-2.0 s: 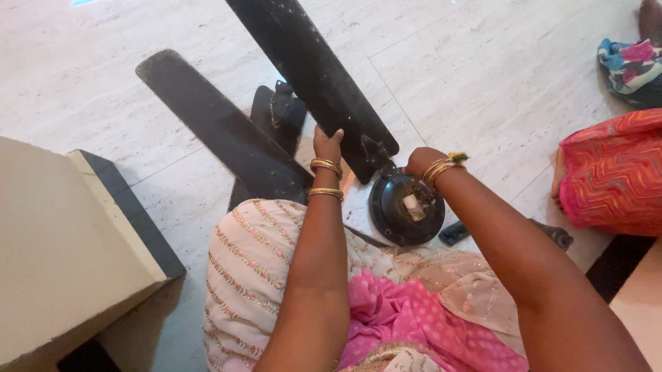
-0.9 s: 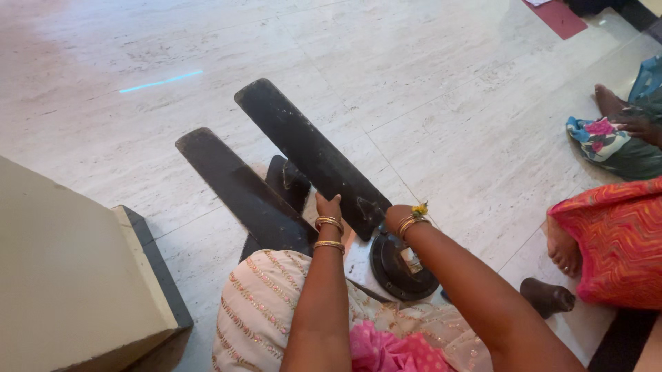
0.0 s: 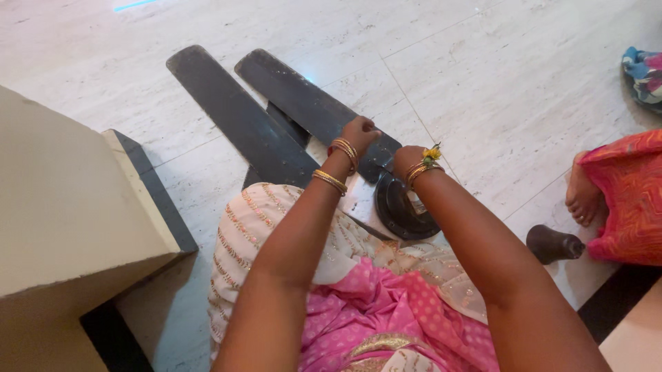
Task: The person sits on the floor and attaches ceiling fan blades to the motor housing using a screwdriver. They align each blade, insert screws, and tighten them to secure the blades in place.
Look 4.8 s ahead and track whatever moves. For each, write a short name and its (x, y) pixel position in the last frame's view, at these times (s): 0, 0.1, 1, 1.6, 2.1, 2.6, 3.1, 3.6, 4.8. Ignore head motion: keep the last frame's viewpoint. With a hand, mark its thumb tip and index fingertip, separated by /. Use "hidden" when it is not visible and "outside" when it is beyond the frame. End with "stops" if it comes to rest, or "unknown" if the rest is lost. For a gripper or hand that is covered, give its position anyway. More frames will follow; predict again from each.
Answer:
black fan blade: (316, 112) (316, 112) (319, 116) (323, 118) (322, 111) (321, 111) (321, 111) (328, 123) (322, 114)
green-handled screwdriver: hidden hidden (402, 164) (427, 161) (426, 155) (419, 155) stops
left hand: (377, 134)/(369, 126) (384, 152)/(380, 137) (397, 172)/(398, 166) (390, 164)/(392, 157) (392, 162)/(391, 157) (394, 167)/(397, 158) (396, 171)/(399, 161) stops
right hand: (399, 166)/(404, 166) (401, 168)/(405, 166) (397, 172)/(397, 145) (427, 158)/(436, 146) (418, 156)/(427, 144) (412, 157)/(421, 147) (409, 158)/(418, 147) (412, 159)/(417, 139) (417, 158)/(417, 141)

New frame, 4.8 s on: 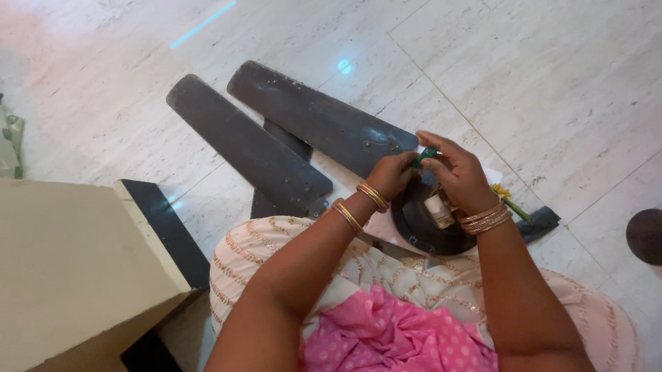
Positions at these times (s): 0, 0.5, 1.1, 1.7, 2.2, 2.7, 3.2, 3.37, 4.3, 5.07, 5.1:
black fan blade: (321, 119) (321, 118) (328, 109) (341, 99) (341, 97) (341, 95) (342, 91) stops
round black fan motor housing: (433, 212) (433, 212) (435, 212) (437, 212) (449, 214) stops
right hand: (422, 161)/(419, 140) (424, 160)/(421, 138) (419, 162)/(416, 146) (414, 166)/(413, 149) (416, 166)/(412, 148) (412, 172)/(408, 153) (416, 170)/(410, 146) (412, 165)/(412, 149) (418, 167)/(415, 143) (410, 169)/(413, 154) (409, 170)/(415, 154)

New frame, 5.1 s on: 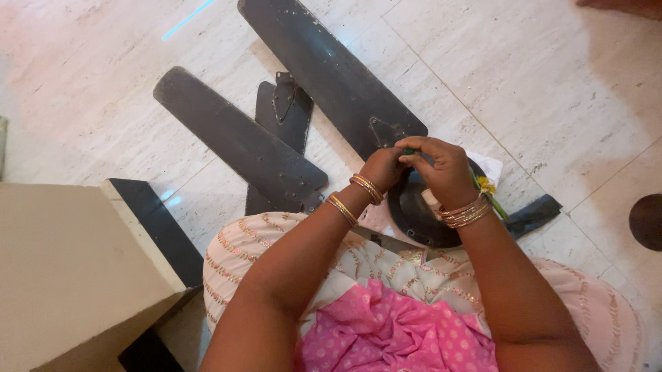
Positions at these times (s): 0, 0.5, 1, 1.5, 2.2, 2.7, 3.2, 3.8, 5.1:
green-handled screwdriver: (409, 151) (423, 144) (535, 193) (503, 185) (410, 181) (428, 217) (409, 211) (396, 205) (409, 192)
left hand: (409, 162)/(412, 155) (412, 159)/(414, 149) (404, 165)/(407, 161) (390, 179)/(384, 175) (389, 178)/(394, 166) (399, 233)/(397, 227) (397, 235)/(392, 231) (383, 200)/(384, 195) (401, 184)/(401, 179)
right hand: (402, 160)/(407, 144) (419, 144)/(422, 126) (562, 165)/(599, 138) (482, 192)/(489, 176) (406, 190)/(421, 182) (428, 224)/(433, 214) (411, 218)/(410, 207) (398, 211)/(397, 197) (407, 197)/(413, 183)

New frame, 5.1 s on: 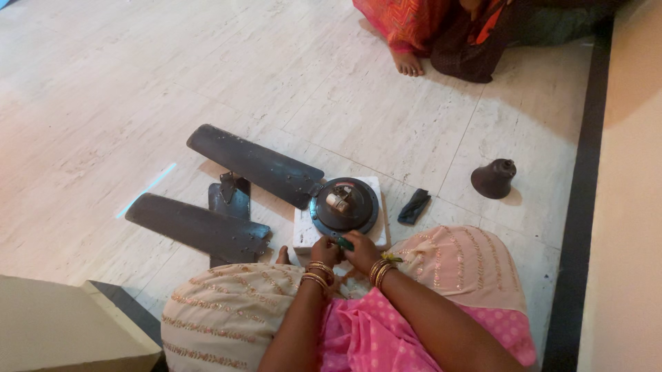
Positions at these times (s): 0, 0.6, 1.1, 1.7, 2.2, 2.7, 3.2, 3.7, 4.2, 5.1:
black fan blade: (257, 166) (257, 166) (257, 166) (262, 178) (259, 181) (260, 187) (262, 185) (257, 187) (256, 187) (253, 191)
round black fan motor housing: (344, 207) (344, 207) (344, 207) (343, 220) (341, 225) (344, 232) (346, 233) (345, 239) stops
green-handled screwdriver: (343, 243) (353, 235) (402, 201) (392, 195) (387, 194) (387, 198) (387, 199) stops
white foam block: (310, 229) (310, 229) (310, 229) (329, 254) (329, 261) (333, 270) (333, 270) (333, 277) stops
left hand: (340, 244)/(339, 242) (339, 232)/(341, 240) (301, 232)/(294, 233) (321, 239)/(304, 239) (317, 241)/(306, 241) (318, 242)/(309, 245) (302, 221)/(294, 223) (303, 224)/(300, 220) (303, 224)/(301, 225) (303, 227)/(297, 225)
right hand: (343, 247)/(343, 235) (346, 240)/(352, 235) (391, 202)/(393, 202) (383, 195)/(384, 192) (377, 194)/(383, 195) (376, 198)/(384, 197) (377, 201)/(384, 199) (377, 202)/(385, 200) (375, 201)/(385, 199) (372, 201)/(381, 198)

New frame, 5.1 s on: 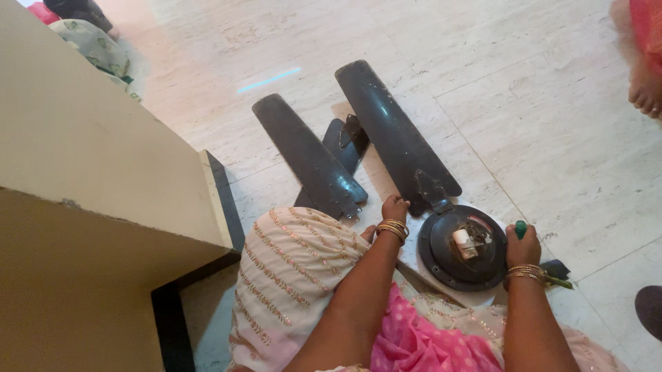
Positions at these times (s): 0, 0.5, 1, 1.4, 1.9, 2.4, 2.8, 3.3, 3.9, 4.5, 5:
green-handled screwdriver: (520, 229) (518, 229) (517, 227) (518, 231) (506, 205) (474, 202) (482, 201) (525, 220) (501, 211) (488, 206) (467, 210)
left hand: (411, 197)/(405, 191) (419, 201)/(403, 186) (424, 204)/(394, 188) (418, 204)/(401, 188) (407, 201)/(390, 189) (406, 201)/(388, 182) (405, 196)/(386, 180) (396, 177)/(379, 162) (404, 175)/(387, 157) stops
right hand: (508, 222)/(519, 225) (505, 221)/(517, 225) (504, 222)/(516, 225) (506, 226)/(516, 228) (490, 201)/(494, 197) (458, 204)/(461, 200) (472, 202)/(474, 202) (510, 213)/(511, 211) (486, 213)/(487, 211) (473, 205)/(474, 203) (457, 210)/(458, 206)

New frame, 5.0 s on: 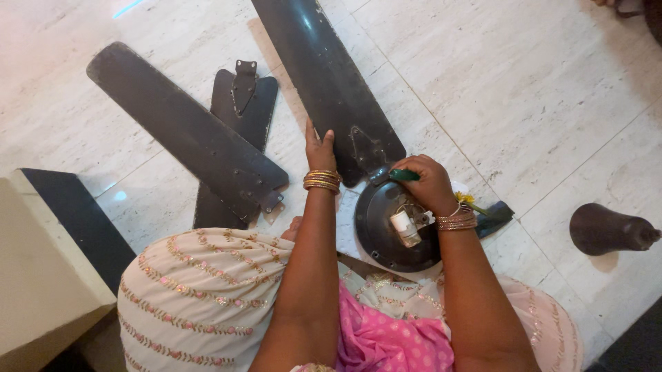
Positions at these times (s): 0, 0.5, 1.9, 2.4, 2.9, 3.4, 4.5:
green-handled screwdriver: (405, 176) (405, 175) hidden hidden (610, 282) (429, 162) (420, 166)
left hand: (332, 133)/(312, 112) (328, 133)/(311, 121) (386, 175)/(387, 170) stops
right hand: (393, 177)/(394, 172) (393, 176)/(395, 170) (518, 261)/(513, 255) (465, 221)/(466, 213) (581, 279)/(554, 243) (410, 167)/(420, 158) (400, 171)/(408, 164)

